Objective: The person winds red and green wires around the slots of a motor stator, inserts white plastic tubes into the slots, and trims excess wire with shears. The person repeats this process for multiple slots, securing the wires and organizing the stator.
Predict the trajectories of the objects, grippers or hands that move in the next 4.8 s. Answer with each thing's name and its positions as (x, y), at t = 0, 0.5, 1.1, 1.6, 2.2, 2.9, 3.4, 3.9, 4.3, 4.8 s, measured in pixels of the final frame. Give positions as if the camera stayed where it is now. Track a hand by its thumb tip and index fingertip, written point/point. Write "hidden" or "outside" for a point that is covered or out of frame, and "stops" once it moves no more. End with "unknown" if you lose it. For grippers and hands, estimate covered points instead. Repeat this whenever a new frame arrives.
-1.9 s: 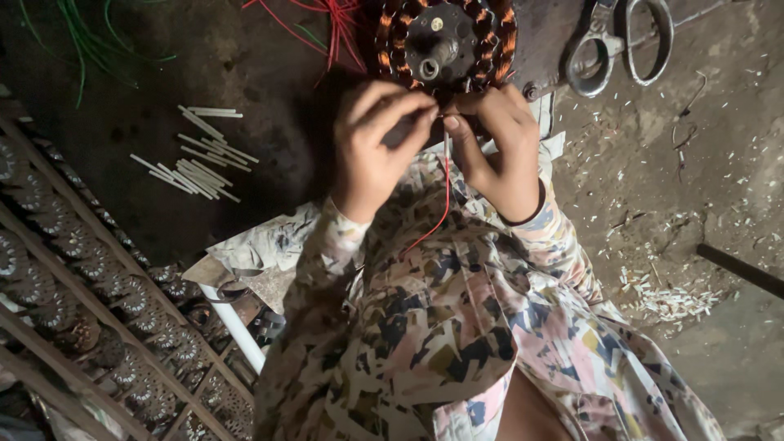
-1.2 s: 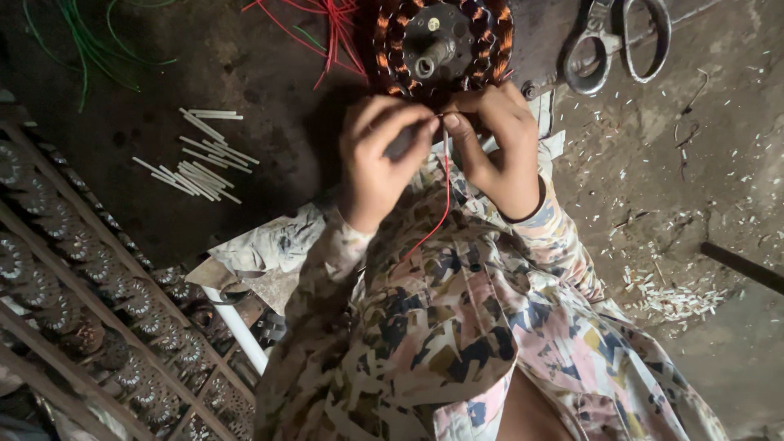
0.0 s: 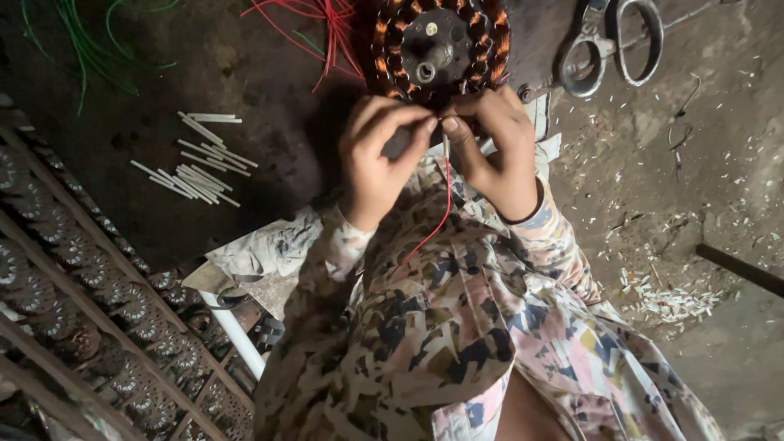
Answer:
left hand: (430, 119)/(424, 109) (431, 105)/(425, 93) (435, 141)/(430, 129) (415, 140)/(415, 120) (421, 120)/(420, 106) (418, 101)/(415, 90) (435, 142)/(431, 128) (432, 128)/(428, 114) (440, 116)/(439, 100) (439, 135)/(438, 121)
right hand: (445, 121)/(453, 113) (449, 120)/(455, 110) (449, 122)/(451, 110) (443, 126)/(445, 115) (443, 121)/(446, 115) (442, 122)/(446, 117) (449, 122)/(452, 118) (452, 129)/(450, 122) (450, 131)/(451, 120) (457, 133)/(457, 116)

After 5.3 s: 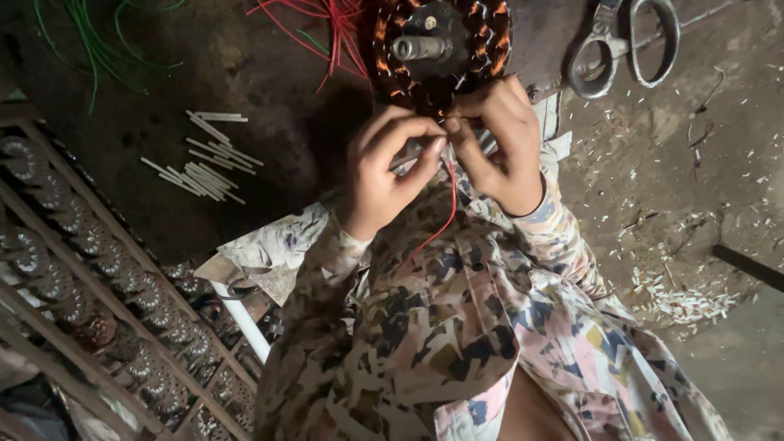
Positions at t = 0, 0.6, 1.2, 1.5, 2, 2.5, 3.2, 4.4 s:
copper-wound motor stator: (441, 40) (441, 39) (444, 33) (454, 34) (455, 48) (463, 54) (436, 30) (445, 29)
red wire with white sleeve: (454, 203) (450, 203) (450, 201) (443, 204) (421, 205) (425, 207) (437, 195) (447, 198)
left hand: (437, 140)/(433, 129) (438, 134)/(434, 124) (438, 131)/(435, 123) (439, 109)/(435, 98) (420, 113)/(415, 110) (430, 121)/(426, 113) (435, 98)/(429, 89) (447, 119)/(446, 107)
right hand: (455, 127)/(458, 118) (457, 124)/(460, 113) (458, 120)/(462, 110) (466, 132)/(461, 118) (458, 148)/(463, 130) (460, 148)/(465, 131) (460, 116)/(463, 106) (462, 116)/(466, 104)

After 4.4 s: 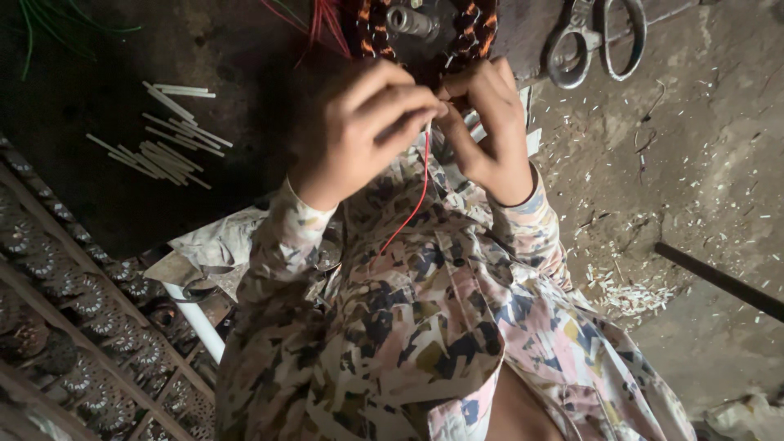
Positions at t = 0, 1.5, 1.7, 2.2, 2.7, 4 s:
red lead wire: hidden (455, 102) (454, 101) (455, 102) (455, 103) (454, 128)
left hand: (428, 112)/(428, 99) (425, 90)/(425, 77) (424, 112)/(424, 98) (423, 101)/(423, 87) (422, 103)/(422, 91) (428, 95)/(424, 83)
right hand: (441, 110)/(446, 98) (443, 109)/(449, 99) (445, 109)/(451, 101) (446, 109)/(452, 99) (445, 110)/(451, 100) (501, 137)/(529, 109)

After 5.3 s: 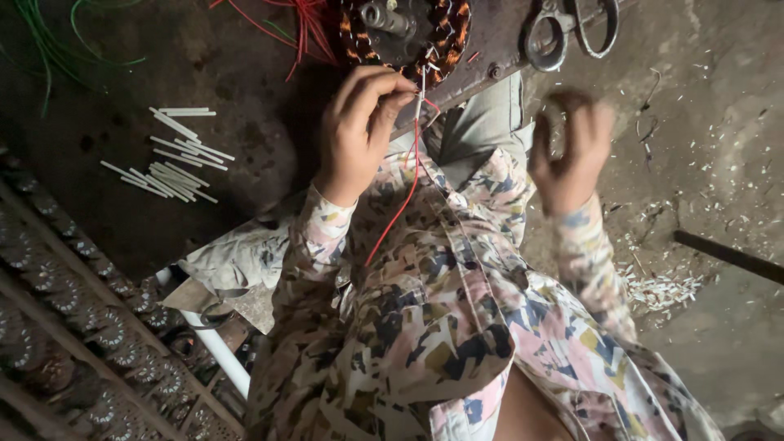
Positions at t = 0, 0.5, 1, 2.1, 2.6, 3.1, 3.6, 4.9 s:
large metal shears: (565, 15) (584, 7) (523, 162) (486, 179) (484, 182) (479, 184) stops
red wire with white sleeve: (414, 184) (424, 173) (424, 172) (407, 173) stops
left hand: (408, 93)/(403, 82) (413, 95)/(413, 80) (414, 91)/(412, 79) (400, 110)/(395, 98) (393, 108)/(388, 94) (392, 111)/(387, 99) (393, 113)/(387, 101) (386, 114)/(383, 103)
right hand: (546, 110)/(548, 92) (588, 52)/(612, 9) (511, 207)/(515, 202) (511, 237)/(507, 229) (502, 237)/(496, 231) (497, 238)/(492, 231) (494, 234)/(492, 230) (489, 238)/(491, 234)

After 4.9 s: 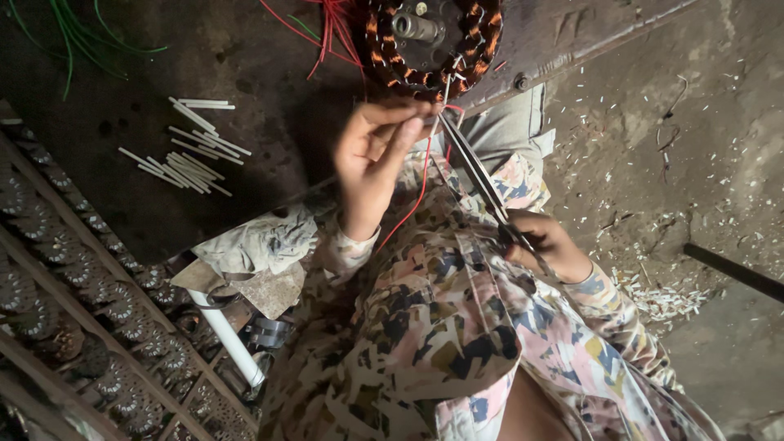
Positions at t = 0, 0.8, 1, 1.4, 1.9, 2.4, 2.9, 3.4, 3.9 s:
copper-wound motor stator: (434, 31) (442, 24) (442, 24) (434, 23) (460, 36) (462, 33) (453, 11) (445, 22) (444, 25)
large metal shears: (495, 205) (624, 12) (599, 3) stops
red wire with white sleeve: (423, 190) (424, 183) (414, 185) (408, 178) (442, 186) stops
red lead wire: (459, 118) (465, 119) (465, 119) (460, 115) (479, 114) (501, 114) (482, 108) (464, 102) (476, 97)
left hand: (411, 126)/(409, 115) (426, 120)/(423, 90) (428, 118)/(432, 101) (404, 95)/(427, 76) (448, 99)/(474, 91) (444, 111)/(452, 94) (437, 101)/(440, 86) (439, 100)/(439, 87) (442, 82)/(444, 66)
right hand: (503, 255)/(504, 250) (607, 16)/(622, 3) (506, 92)/(514, 72) (455, 123)/(468, 113) (501, 121)/(510, 106) (486, 133)/(498, 117) (472, 119)/(484, 103) (472, 114)/(477, 107) (483, 118)/(495, 97)

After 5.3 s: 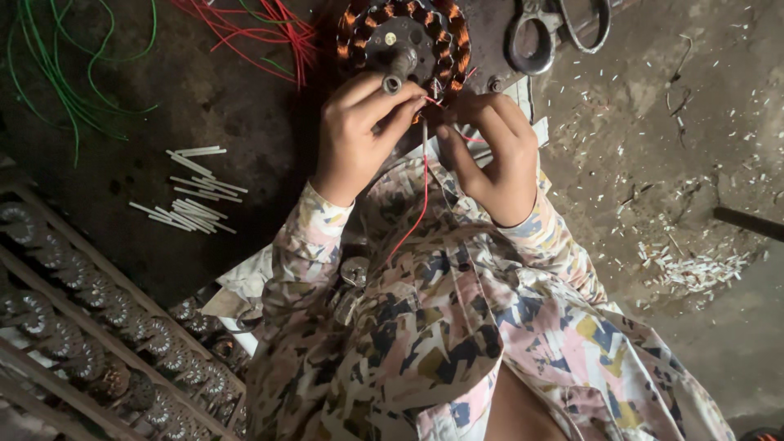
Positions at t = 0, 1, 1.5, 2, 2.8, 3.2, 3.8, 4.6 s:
copper-wound motor stator: (403, 49) (397, 49) (388, 48) (392, 47) (394, 52) (395, 53) (421, 44) (405, 79)
red lead wire: (463, 135) (441, 121) (437, 115) (425, 120) (419, 112) (417, 109) hidden hidden
left hand: (416, 100)/(415, 88) (413, 104)/(410, 93) (403, 100)/(402, 90) (399, 107)/(398, 91) (400, 114)/(395, 100) (406, 111)/(396, 106) (416, 101)/(418, 90) (385, 123)/(406, 110)
right hand: (447, 131)/(453, 116) (443, 139)/(458, 115) (458, 142)/(456, 120) (447, 147)/(451, 127) (437, 128)/(443, 112) (435, 119)/(439, 103) (451, 125)/(466, 117) (438, 173)/(442, 134)

